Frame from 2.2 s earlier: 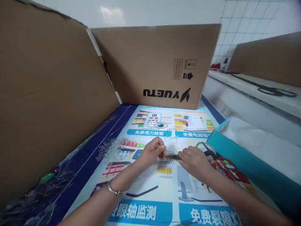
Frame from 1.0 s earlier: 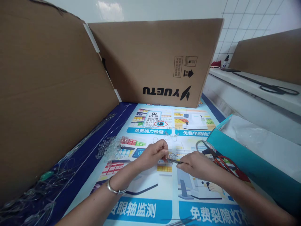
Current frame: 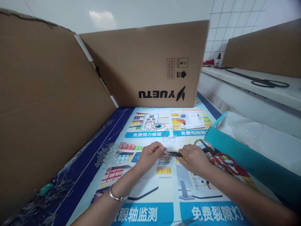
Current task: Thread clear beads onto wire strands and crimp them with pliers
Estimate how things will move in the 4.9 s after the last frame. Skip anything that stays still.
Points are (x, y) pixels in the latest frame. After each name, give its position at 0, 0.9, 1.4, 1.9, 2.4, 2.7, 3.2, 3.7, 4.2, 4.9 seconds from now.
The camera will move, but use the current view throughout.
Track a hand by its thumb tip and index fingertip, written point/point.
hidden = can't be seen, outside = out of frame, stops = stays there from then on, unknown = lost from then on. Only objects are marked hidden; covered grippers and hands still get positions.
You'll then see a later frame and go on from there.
small dark pliers with yellow handles: (177, 154) (176, 157) (176, 154) (175, 156) (174, 160) (174, 161) stops
left hand: (164, 147)/(165, 150) (164, 148)/(166, 153) (161, 146)/(162, 152) (164, 148)/(165, 151) (166, 150)/(165, 155) (167, 151)/(165, 156) (167, 152)/(165, 157) (167, 152)/(165, 157) (165, 149)/(165, 155) (165, 156)/(170, 156)
right hand: (178, 157)/(181, 156) (178, 160)/(178, 156) (178, 158)/(179, 155) (181, 155)/(177, 151) (181, 158)/(176, 155) (181, 159)/(176, 156) (180, 160)/(176, 157) (180, 160)/(176, 157) (179, 160)/(179, 160) (176, 166)/(179, 163)

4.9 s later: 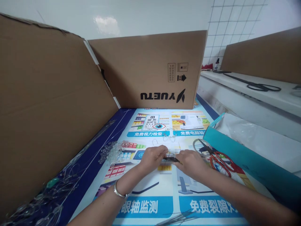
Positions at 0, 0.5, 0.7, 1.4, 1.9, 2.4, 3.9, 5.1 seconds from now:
small dark pliers with yellow handles: (174, 159) (176, 163) (175, 163) (175, 160) (180, 152) (180, 151) (181, 147) (179, 151)
thin bent wire piece: (168, 154) (171, 158) (172, 157) (165, 155) (175, 160) (176, 160) (149, 145) (151, 143)
thin bent wire piece: hidden hidden hidden hidden hidden hidden (156, 157) (167, 155)
left hand: (166, 153)/(170, 153) (167, 159)/(171, 160) (167, 159)/(171, 159) (161, 150)/(163, 154) (171, 155)/(174, 161) (174, 160)/(173, 163) (147, 145)/(144, 150) (163, 150)/(165, 151)
right hand: (176, 163)/(179, 161) (177, 166)/(182, 169) (176, 167)/(184, 171) (175, 164)/(180, 165) (176, 156)/(178, 159) (177, 154)/(179, 158) (178, 150)/(181, 154) (177, 154)/(176, 155)

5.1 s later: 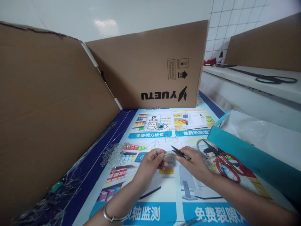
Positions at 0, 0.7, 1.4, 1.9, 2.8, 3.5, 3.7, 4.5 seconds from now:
small dark pliers with yellow handles: (181, 154) (177, 161) (175, 162) (174, 164) (174, 164) (176, 165) (176, 166) (176, 168)
thin bent wire piece: (169, 158) (172, 164) (166, 162) (166, 162) (165, 162) (167, 160) (168, 160) (169, 161)
left hand: (165, 154)/(166, 154) (174, 163)/(176, 167) (163, 153)/(163, 157) (164, 154)/(164, 158) (163, 154)/(163, 158) (163, 153)/(163, 157) (163, 154)/(163, 158) (164, 157)/(165, 161)
right hand: (179, 157)/(179, 157) (176, 166)/(178, 169) (182, 159)/(178, 156) (182, 161)/(177, 159) (182, 162)/(178, 160) (178, 168)/(180, 169) (178, 170)/(185, 174) (179, 173)/(188, 176)

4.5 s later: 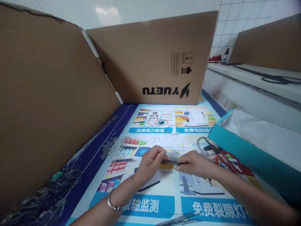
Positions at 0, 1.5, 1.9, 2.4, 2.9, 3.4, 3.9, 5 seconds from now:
thin bent wire piece: (170, 157) (165, 157) (165, 157) (166, 157) (168, 157) (169, 157) (170, 158) (162, 150)
left hand: (165, 153)/(166, 156) (167, 150)/(165, 156) (167, 151)/(166, 156) (167, 150)/(165, 155) (166, 149)/(165, 155) (167, 153)/(168, 156) (167, 156)/(169, 158) (156, 144)/(158, 146)
right hand: (178, 168)/(188, 172) (179, 160)/(174, 157) (179, 160)/(174, 157) (180, 160)/(176, 159) (177, 164)/(180, 165) (177, 168)/(179, 168) (175, 169)/(183, 172) (174, 166)/(181, 169)

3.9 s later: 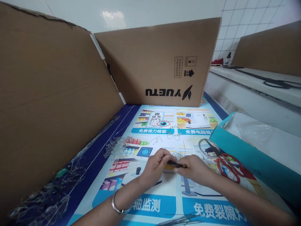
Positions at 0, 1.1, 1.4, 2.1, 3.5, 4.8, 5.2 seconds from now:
small dark pliers with yellow handles: (178, 165) (176, 163) (184, 149) (184, 150) (182, 154) (180, 154) (177, 157)
thin bent wire piece: (172, 159) (164, 151) (157, 144) (157, 140) stops
thin bent wire piece: hidden hidden (168, 157) (170, 157) (168, 150) (168, 151) (168, 153)
left hand: (169, 156)/(172, 158) (158, 144)/(161, 146) (154, 142)/(156, 141) (165, 154)/(166, 155) (162, 143)/(161, 148) (162, 144)/(162, 149) (164, 145)/(162, 150)
right hand: (177, 170)/(185, 173) (175, 167)/(183, 170) (182, 150)/(186, 158) (182, 152)/(183, 159) (181, 156)/(181, 150) (181, 156)/(182, 150) (184, 156)/(179, 151)

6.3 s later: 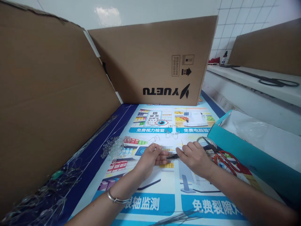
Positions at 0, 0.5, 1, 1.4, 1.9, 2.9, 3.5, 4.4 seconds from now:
small dark pliers with yellow handles: (175, 156) (175, 156) (176, 158) (178, 159) (180, 161) (175, 158) (173, 160) (173, 161)
left hand: (163, 145)/(162, 150) (163, 145)/(161, 150) (164, 146)/(162, 149) (164, 147)/(162, 150) (167, 151)/(165, 154) (165, 146)/(163, 151) stops
right hand: (183, 153)/(177, 150) (183, 154)/(178, 151) (178, 159)/(182, 159) (179, 161)/(184, 162) (181, 166)/(189, 168) (180, 157)/(180, 155) (180, 158)/(176, 154) (180, 158)/(177, 157)

